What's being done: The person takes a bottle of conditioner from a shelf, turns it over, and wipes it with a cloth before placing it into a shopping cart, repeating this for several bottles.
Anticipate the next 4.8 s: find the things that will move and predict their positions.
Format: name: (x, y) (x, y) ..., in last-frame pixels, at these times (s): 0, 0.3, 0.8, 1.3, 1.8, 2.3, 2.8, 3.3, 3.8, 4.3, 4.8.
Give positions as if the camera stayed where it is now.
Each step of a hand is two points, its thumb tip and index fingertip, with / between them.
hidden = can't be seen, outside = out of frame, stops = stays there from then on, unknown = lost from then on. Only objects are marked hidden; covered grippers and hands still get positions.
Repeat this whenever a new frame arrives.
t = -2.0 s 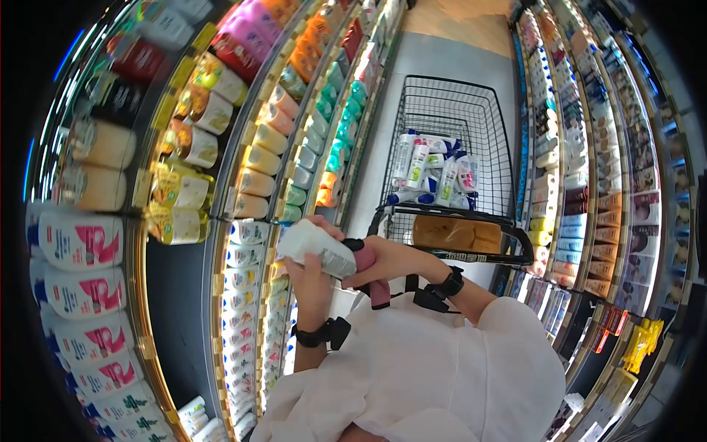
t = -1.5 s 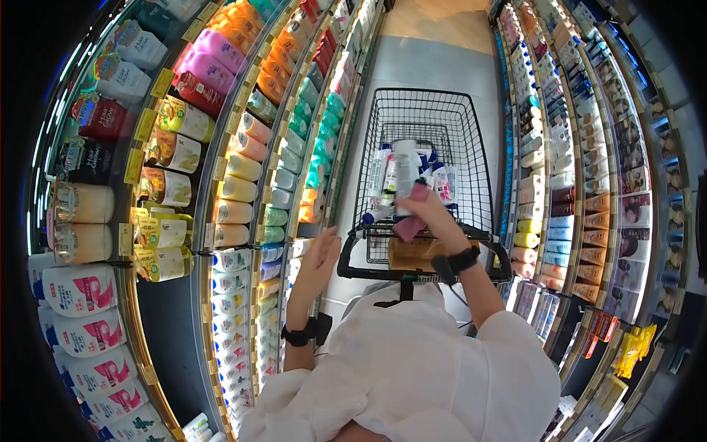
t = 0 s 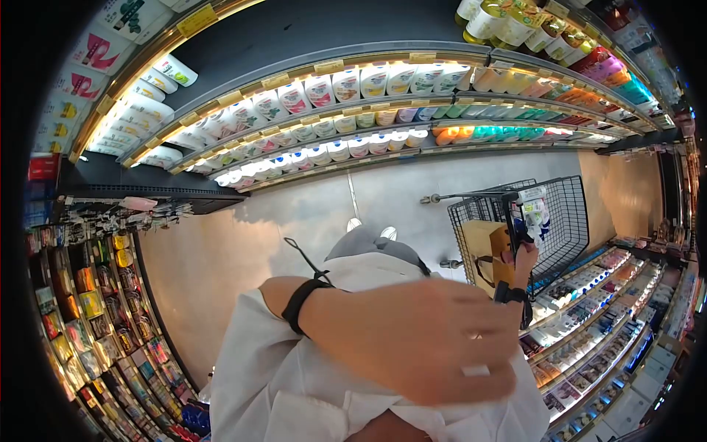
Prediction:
pink and black cloth: (521, 238) (515, 240) (480, 253) (441, 246) (397, 232) (369, 218) (359, 204) (242, 201) (273, 272) (389, 298) (354, 299)
white bottle with gold cap: (152, 108) (152, 108) (152, 108) (152, 108) (152, 108) (144, 111) (147, 130) (198, 181) (268, 232) (354, 290) (335, 284)
black wire shopping cart: (525, 230) (521, 232) (499, 242) (466, 236) (446, 227) (435, 222) (429, 215) stops
left hand: (485, 371)/(483, 363) (404, 262)/(406, 247) (294, 264)/(287, 248) (175, 236)/(175, 230) (137, 127)/(118, 116) (140, 112)/(124, 115) (144, 140)/(125, 132) (185, 191)/(179, 156) (240, 243)/(242, 204) (347, 315)/(358, 304) (338, 316)/(352, 300)
right hand: (521, 246)/(524, 241) (514, 244)/(513, 242) (480, 258)/(480, 256) (442, 255)/(444, 250) (395, 238)/(399, 235) (371, 223)/(374, 221) (354, 208)/(359, 202) (223, 211)/(231, 199) (248, 276)/(264, 260) (383, 299)/(385, 293) (324, 292)/(331, 281)

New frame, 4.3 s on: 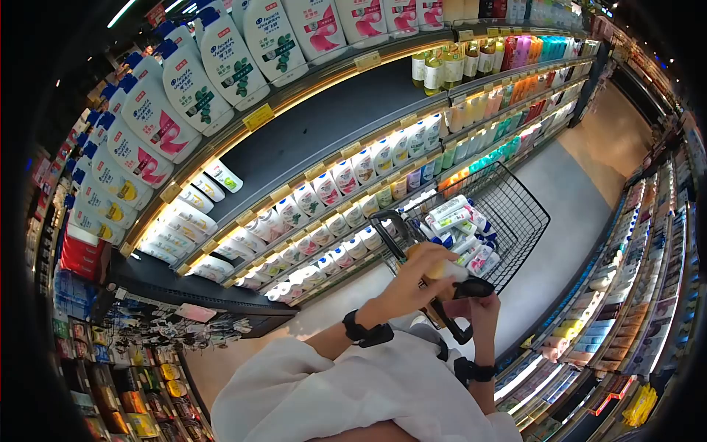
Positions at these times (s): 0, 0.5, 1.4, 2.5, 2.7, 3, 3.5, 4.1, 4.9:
pink and black cloth: (472, 291) (445, 299) (365, 279) (328, 254) (296, 261) (309, 259) (340, 267) (484, 229) (475, 269)
white bottle with gold cap: (444, 269) (428, 276) (353, 251) (301, 243) (289, 251) (295, 260) (334, 251) (457, 231) (478, 251)
left hand: (449, 282)/(454, 258) (443, 289)/(447, 267) (348, 254)/(351, 235) (262, 221)/(278, 212) (260, 230)/(277, 221) (270, 240)/(286, 230) (321, 258)/(320, 234) (386, 229)/(387, 208) (245, 204)/(237, 200)
right hand: (467, 294)/(467, 288) (418, 304)/(420, 294) (335, 289)/(341, 277) (313, 269)/(315, 268) (280, 280)/(288, 273) (289, 277)/(298, 269) (315, 276)/(323, 260) (467, 217)/(464, 217) (484, 257)/(483, 258)

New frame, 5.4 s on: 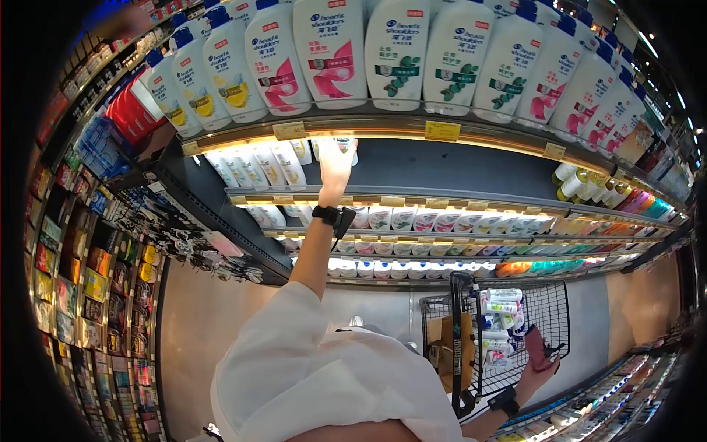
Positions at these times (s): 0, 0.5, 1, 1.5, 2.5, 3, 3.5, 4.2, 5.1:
pink and black cloth: (538, 348) (525, 361) (507, 285) (491, 300) (454, 334) (414, 337) (394, 324) (388, 328) (468, 381)
white bottle with green label: (344, 149) (366, 152) (445, 245) (461, 281) (483, 290) (448, 275) (424, 279) (402, 286) (484, 338)
left hand: (358, 143)/(340, 142) (368, 158)/(357, 147) (449, 265)/(443, 234) (455, 299)/(454, 266) (485, 295)/(485, 273) (452, 272)/(450, 256) (430, 284)/(425, 262) (398, 301)/(416, 274) (501, 344)/(496, 332)
right hand: (535, 357)/(557, 354) (518, 368)/(539, 363) (489, 300)/(516, 287) (466, 284)/(455, 272) (482, 315)/(496, 298) (438, 308)/(443, 303) (393, 302)/(415, 274) (386, 311)/(389, 296) (464, 362)/(463, 345)

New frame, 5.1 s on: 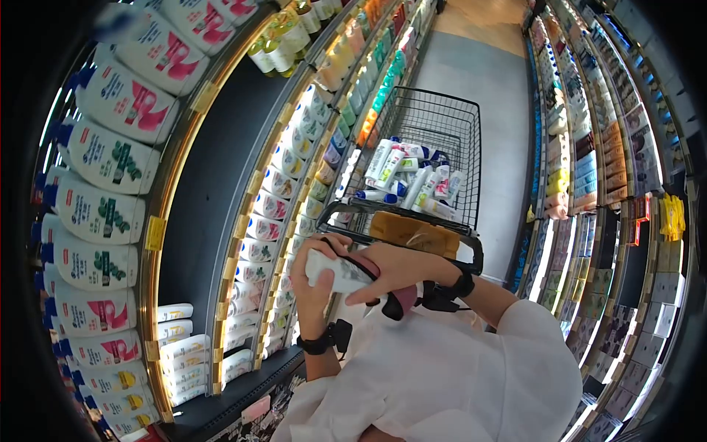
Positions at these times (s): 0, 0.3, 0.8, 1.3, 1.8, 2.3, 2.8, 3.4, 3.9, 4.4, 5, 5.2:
pink and black cloth: (395, 296) (434, 269) (450, 200) (452, 189) (355, 186) (279, 238) (289, 243) (409, 250) (363, 169) (298, 212) (284, 279) (266, 274)
white bottle with green label: (338, 273) (375, 235) (425, 186) (425, 188) hidden hidden hidden hidden hidden hidden hidden hidden
white bottle with gold cap: (183, 347) (183, 347) (183, 347) (183, 347) (182, 353) (198, 320) (269, 244) (411, 222) (375, 216) (319, 209) (253, 282) (233, 294)
left hand: (339, 270)/(337, 257) (337, 217)/(344, 219) (250, 309)/(246, 307) (182, 352)/(172, 361) (181, 349)/(174, 359) (193, 323)/(173, 326) (272, 252)/(253, 242) (407, 218)/(408, 193) (377, 251)/(371, 226) (325, 268)/(303, 238) (241, 294)/(227, 265) (228, 308)/(200, 289)
right hand: (357, 306)/(353, 283) (390, 264)/(390, 250) (440, 179)/(437, 186) (449, 165)/(446, 170) (350, 162)/(349, 160) (282, 207)/(273, 214) (292, 265)/(282, 227) (408, 268)/(388, 241) (375, 173)/(360, 183) (315, 215)/(310, 215) (266, 286)/(268, 267) (251, 256)/(245, 262)

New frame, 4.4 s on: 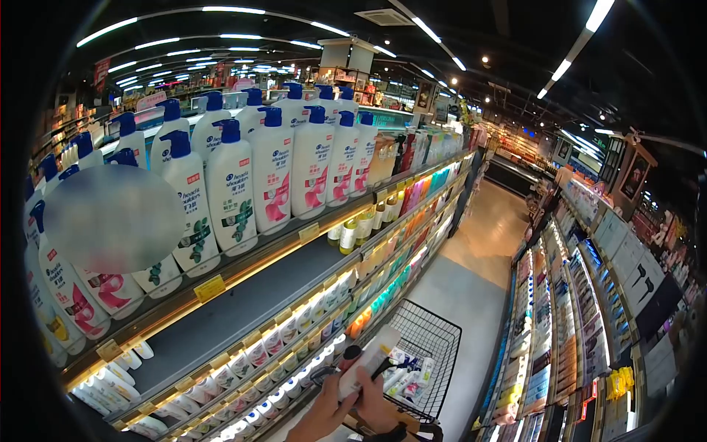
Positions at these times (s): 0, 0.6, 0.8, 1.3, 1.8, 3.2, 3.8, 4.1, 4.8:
pink and black cloth: (349, 358) (305, 398) (290, 388) (332, 418) (389, 385) (410, 386) (399, 391) (398, 397) (410, 381)
white bottle with gold cap: (368, 362) (282, 387) (259, 386) (315, 385) (359, 375) hidden (409, 379) (408, 383) (397, 380)
left hand: (360, 400)/(347, 376) (282, 390)/(273, 363) (268, 394)/(247, 365) (323, 390)/(306, 361) (362, 359)/(338, 337) (146, 400)/(135, 393) (112, 380)/(101, 380) (113, 376)/(100, 377) (167, 394)/(146, 388)
right hand: (364, 365)/(354, 364) (289, 396)/(288, 384) (287, 368)/(271, 370) (323, 387)/(309, 384) (382, 401)/(389, 395) (406, 378)/(413, 368) (398, 383)/(406, 376) (398, 385)/(406, 381) (412, 372)/(413, 373)

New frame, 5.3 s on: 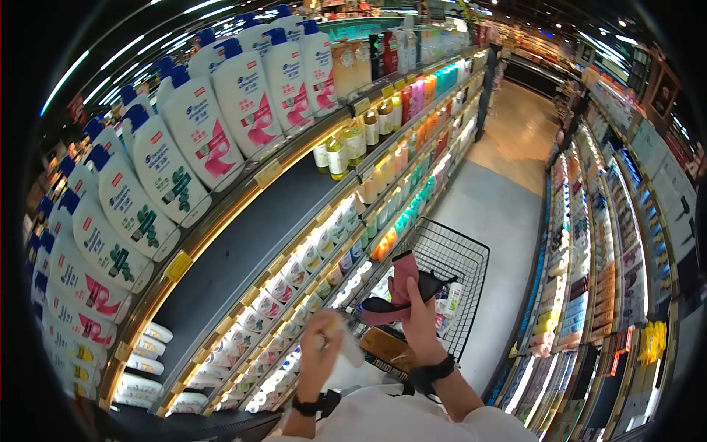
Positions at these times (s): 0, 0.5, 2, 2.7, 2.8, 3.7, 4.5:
pink and black cloth: (402, 290) (360, 327) (269, 393) (367, 318) (376, 316) (368, 348) (320, 364)
white bottle with gold cap: (342, 340) (335, 318) (278, 385) (359, 343) (369, 343) (344, 340) (283, 359)
left hand: (340, 333)/(328, 320) (340, 311)/(329, 300) (260, 362)/(268, 340) (322, 368)/(333, 362) (333, 367)/(343, 362) (354, 338)/(342, 319) (286, 348)/(249, 314)
right hand: (411, 284)/(406, 276) (375, 330)/(360, 331) (280, 404)/(277, 380) (384, 328)/(368, 310) (395, 329)/(373, 308) (353, 375)/(348, 348) (312, 378)/(301, 361)

